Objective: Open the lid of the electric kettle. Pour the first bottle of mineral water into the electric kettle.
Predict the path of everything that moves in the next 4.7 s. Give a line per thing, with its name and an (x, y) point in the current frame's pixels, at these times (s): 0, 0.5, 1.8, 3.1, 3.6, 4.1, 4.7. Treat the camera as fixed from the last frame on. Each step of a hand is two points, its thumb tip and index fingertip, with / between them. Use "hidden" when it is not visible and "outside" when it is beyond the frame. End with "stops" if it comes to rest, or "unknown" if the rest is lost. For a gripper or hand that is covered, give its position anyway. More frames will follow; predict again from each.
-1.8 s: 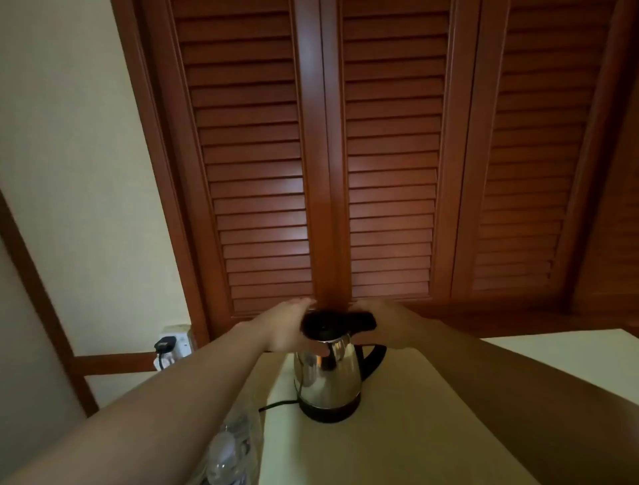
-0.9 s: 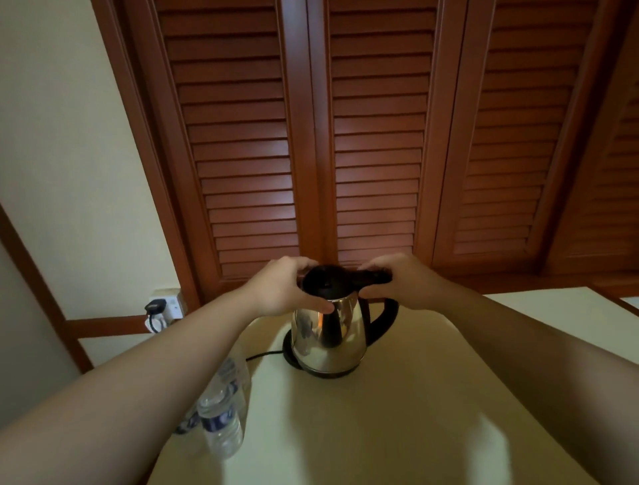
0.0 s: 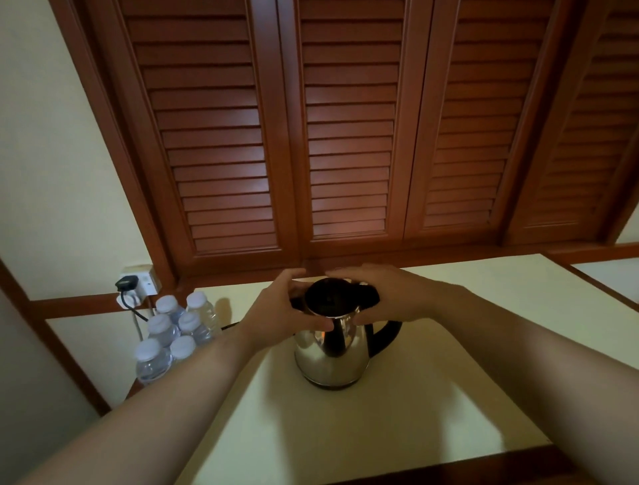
steel electric kettle with hinged lid: (332, 339) (335, 339) (352, 326) stops
small water bottle with blue label: (186, 356) (186, 356) (186, 356) (295, 367) (298, 370) (304, 372) (300, 367)
white bottle cap: (183, 346) (183, 346) (183, 346) (289, 337) (293, 341) (298, 346) (355, 363)
left hand: (332, 332)/(308, 272) (334, 332)/(311, 278) (267, 463)/(277, 417) (245, 481)/(255, 429) (306, 408)/(286, 359) (314, 397)/(300, 370) (313, 390)/(299, 360)
right hand: (353, 320)/(327, 271) (354, 324)/(335, 270) (320, 395)/(321, 352) (278, 351)/(286, 340) (270, 345)/(305, 339) (301, 356)/(288, 356) (353, 372)/(349, 362)

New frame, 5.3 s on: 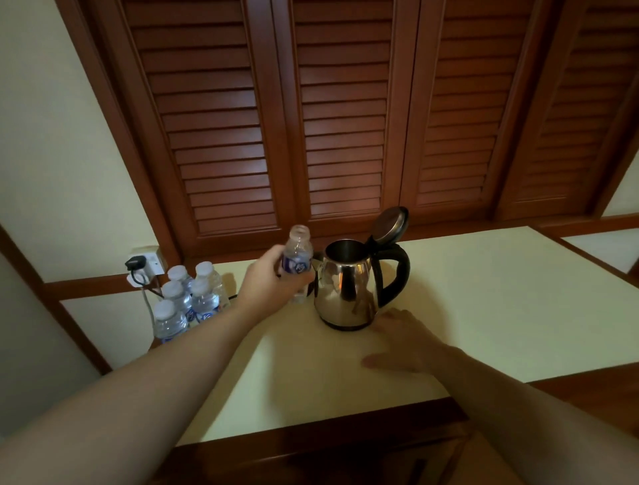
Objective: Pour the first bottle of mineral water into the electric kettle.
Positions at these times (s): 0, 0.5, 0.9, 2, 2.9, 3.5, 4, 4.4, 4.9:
small water bottle with blue label: (297, 262) (302, 240) (298, 233) (309, 228) (322, 223) (290, 287) (301, 318) (322, 322) (404, 308)
white bottle cap: hidden hidden hidden hidden hidden hidden (330, 300) (347, 307) (446, 292)
left hand: (311, 276)/(302, 260) (301, 255)/(302, 229) (294, 243)/(298, 223) (309, 240)/(320, 208) (323, 234)/(332, 204) (300, 302)/(289, 277) (307, 335)/(301, 300) (327, 342)/(323, 308) (421, 327)/(411, 297)
right hand: (360, 359)/(369, 326) (365, 358)/(372, 323) (366, 359)/(372, 324) (367, 358)/(374, 324) (367, 356)/(374, 324) (352, 345)/(361, 343) (328, 304)/(327, 292) (349, 317)/(340, 296) (442, 296)/(438, 288)

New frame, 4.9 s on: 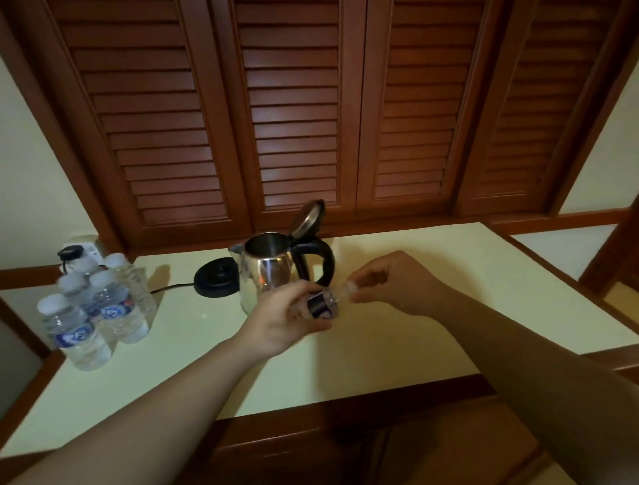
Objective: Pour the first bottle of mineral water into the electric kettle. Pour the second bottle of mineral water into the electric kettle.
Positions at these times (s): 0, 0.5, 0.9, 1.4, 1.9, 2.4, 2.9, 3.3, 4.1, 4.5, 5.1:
small water bottle with blue label: (319, 305) (405, 283) (405, 261) (397, 248) stops
small water bottle with blue label: (75, 333) (75, 333) (75, 333) (75, 333) (75, 333) (75, 333) (75, 333) (80, 329) (198, 334) (200, 331) (205, 327)
white bottle cap: (350, 289) (432, 267) (423, 235) (403, 223) stops
white bottle cap: (53, 304) (53, 304) (53, 304) (53, 304) (53, 304) (53, 304) (53, 304) (54, 304) (175, 303) (176, 300) (195, 287)
left hand: (329, 325)/(324, 293) (417, 299)/(411, 276) (421, 270)/(408, 258) (409, 258)/(397, 245) (384, 316)/(378, 296) (240, 368)/(242, 354) (113, 385)/(105, 378) (101, 337)/(67, 327) (207, 355)/(194, 343) (207, 352)/(196, 340) (209, 350)/(196, 332)
right hand: (350, 293)/(349, 285) (424, 258)/(445, 275) (442, 273)/(444, 260) (441, 295)/(444, 272) (422, 298)/(423, 281) (277, 353)/(275, 341) (201, 374)/(203, 338) (200, 374)/(202, 339) (156, 309)/(201, 298) (182, 301)/(165, 306) (192, 293)/(190, 281)

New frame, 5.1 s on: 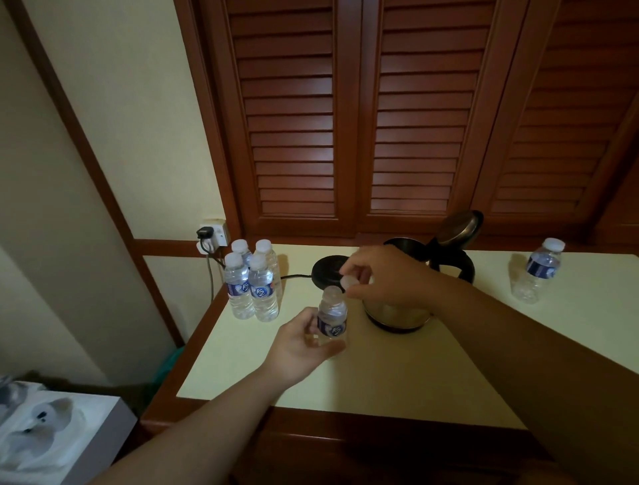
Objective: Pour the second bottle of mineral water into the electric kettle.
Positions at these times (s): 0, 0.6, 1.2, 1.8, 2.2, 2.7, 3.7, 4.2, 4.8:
small water bottle with blue label: (332, 320) (338, 305) (357, 228) (352, 227) (351, 220) (353, 212) (373, 217) (369, 219) (341, 298)
left hand: (344, 343)/(331, 324) (356, 320)/(345, 295) (368, 247)/(359, 212) (358, 244)/(367, 207) (354, 237)/(365, 201) (354, 228)/(369, 191) (368, 229)/(393, 201) (370, 235)/(380, 202) (360, 315)/(350, 293)
right hand: (345, 287)/(340, 275) (410, 351)/(423, 328) (422, 359)/(432, 321) (423, 359)/(433, 321) (423, 359)/(432, 321) (424, 359)/(433, 322) (424, 359)/(433, 322) (424, 359)/(433, 322) (405, 352)/(413, 353)

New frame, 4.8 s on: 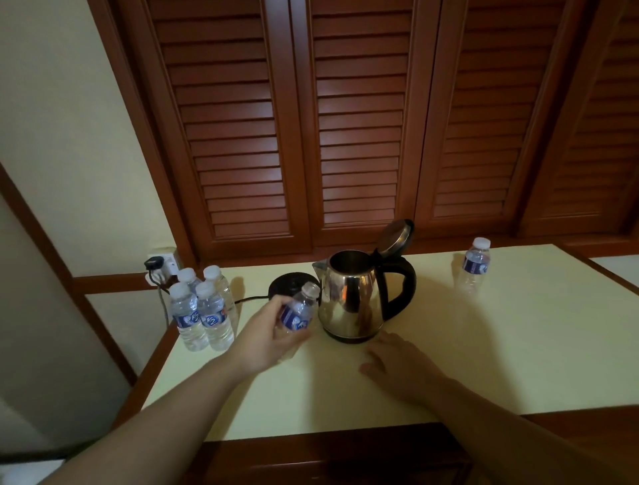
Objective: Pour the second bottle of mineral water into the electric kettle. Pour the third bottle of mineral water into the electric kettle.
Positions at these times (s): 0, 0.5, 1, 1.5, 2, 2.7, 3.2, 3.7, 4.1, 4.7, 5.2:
small water bottle with blue label: (294, 316) (320, 329) (349, 330) (420, 318) (461, 307) (516, 275) (493, 268) stops
white bottle cap: hidden (353, 301) (384, 315) (461, 302) (504, 289) (534, 248) (503, 242) stops
left hand: (312, 331)/(301, 310) (330, 348)/(324, 316) (359, 350)/(360, 313) (445, 337)/(436, 304) (487, 322)/(481, 294) (480, 330)/(446, 302) (476, 329)/(446, 302) (459, 340)/(446, 327) (390, 372)/(385, 359) (228, 367)/(223, 351) (197, 330)/(181, 310)
right hand: (360, 362)/(369, 361) (356, 301)/(351, 299) (386, 312)/(376, 306) (459, 300)/(461, 307) (502, 294)/(505, 294) (526, 260)/(526, 250) (502, 252)/(503, 243) (501, 295)/(506, 278) (408, 355)/(404, 343) (295, 388)/(295, 349) (292, 386)/(293, 349)

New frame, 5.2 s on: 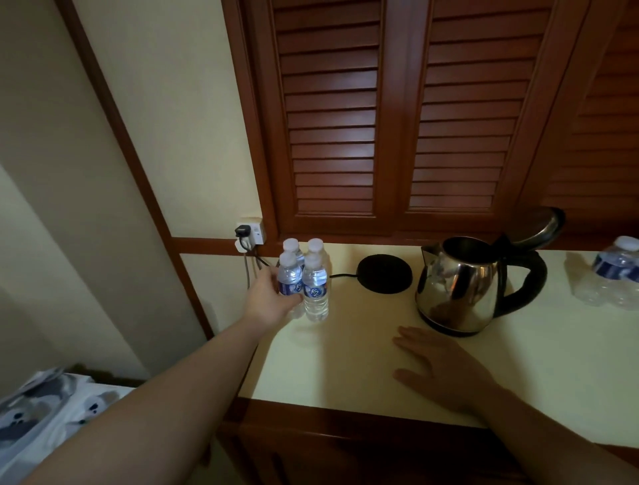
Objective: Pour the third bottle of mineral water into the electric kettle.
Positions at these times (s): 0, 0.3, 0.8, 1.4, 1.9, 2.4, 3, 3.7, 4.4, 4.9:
small water bottle with blue label: (290, 285) (288, 298) (360, 319) (385, 324) (387, 324) (384, 321) (402, 269) (417, 234) (416, 224) (420, 219)
white bottle cap: (288, 258) (284, 270) (360, 288) (391, 291) (392, 292) (452, 342) hidden hidden hidden hidden
left hand: (299, 299)/(284, 278) (298, 314)/(286, 292) (371, 338)/(361, 313) (391, 344)/(380, 319) (397, 342)/(383, 314) (401, 344)/(381, 311) (416, 277)/(400, 258) (421, 250)/(428, 216) (419, 238)/(430, 204) (423, 233)/(436, 199)
right hand: (396, 369)/(392, 332) (396, 370)/(392, 332) (379, 293)/(381, 283) (383, 298)/(392, 295) (377, 300)/(387, 288) (445, 346)/(439, 334) (490, 357)/(512, 315) (493, 356)/(509, 317) stops

